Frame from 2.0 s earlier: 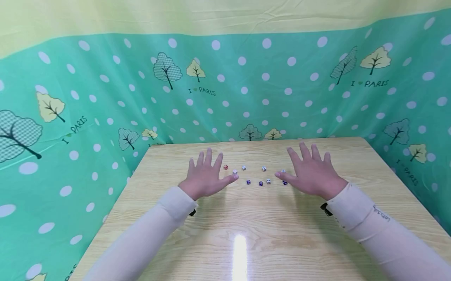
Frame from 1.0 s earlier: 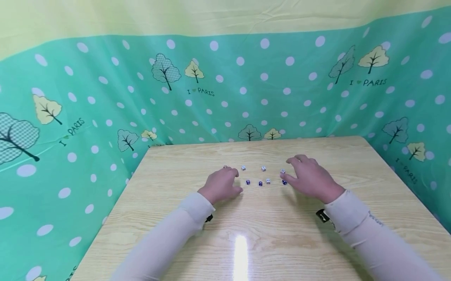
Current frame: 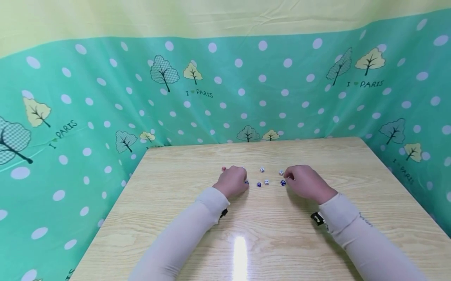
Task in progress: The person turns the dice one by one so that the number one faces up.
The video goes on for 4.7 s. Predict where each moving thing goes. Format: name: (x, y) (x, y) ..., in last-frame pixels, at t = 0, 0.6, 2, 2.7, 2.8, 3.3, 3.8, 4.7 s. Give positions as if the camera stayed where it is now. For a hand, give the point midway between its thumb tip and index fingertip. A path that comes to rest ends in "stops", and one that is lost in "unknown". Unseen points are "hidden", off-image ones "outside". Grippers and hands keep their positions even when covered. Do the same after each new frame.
small blue die: (247, 183) (247, 183) (228, 197) (218, 208) (218, 208) (215, 210) (216, 207) (215, 206)
left hand: (242, 187) (243, 186) (224, 201) (214, 212) stops

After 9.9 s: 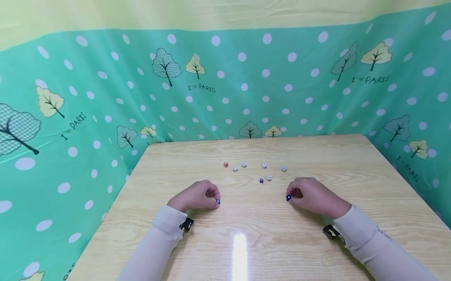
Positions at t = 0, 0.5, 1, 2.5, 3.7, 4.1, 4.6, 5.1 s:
dark blue die: (288, 197) (289, 198) (291, 195) (311, 185) (321, 185) (321, 185) hidden hidden
right hand: (287, 202) (287, 202) (290, 200) (310, 190) (321, 190) (322, 190) (315, 186) (297, 182)

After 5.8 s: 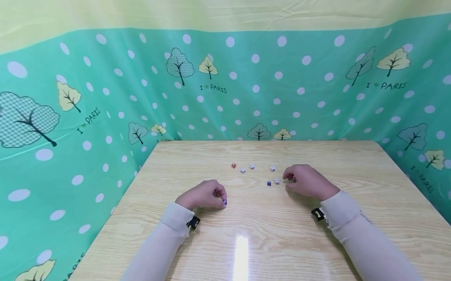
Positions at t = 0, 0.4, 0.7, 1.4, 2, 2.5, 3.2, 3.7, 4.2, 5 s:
white die: (277, 182) (277, 182) (277, 181) (282, 184) (290, 196) (297, 208) stops
right hand: (284, 184) (279, 183) (275, 184) (280, 188) (289, 200) (296, 212) (292, 213) (295, 213) (295, 210) (296, 209)

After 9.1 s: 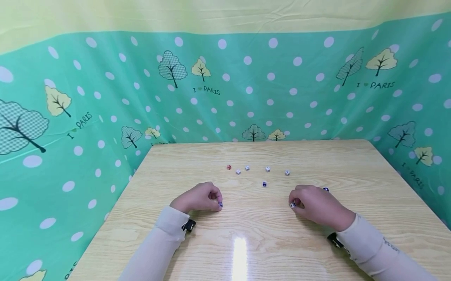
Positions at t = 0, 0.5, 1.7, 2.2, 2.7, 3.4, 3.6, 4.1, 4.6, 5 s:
white die: (292, 205) (294, 203) (296, 205) (304, 201) (311, 198) (319, 193) (320, 191) stops
right hand: (291, 209) (294, 208) (296, 208) (304, 204) (310, 202) (318, 196) stops

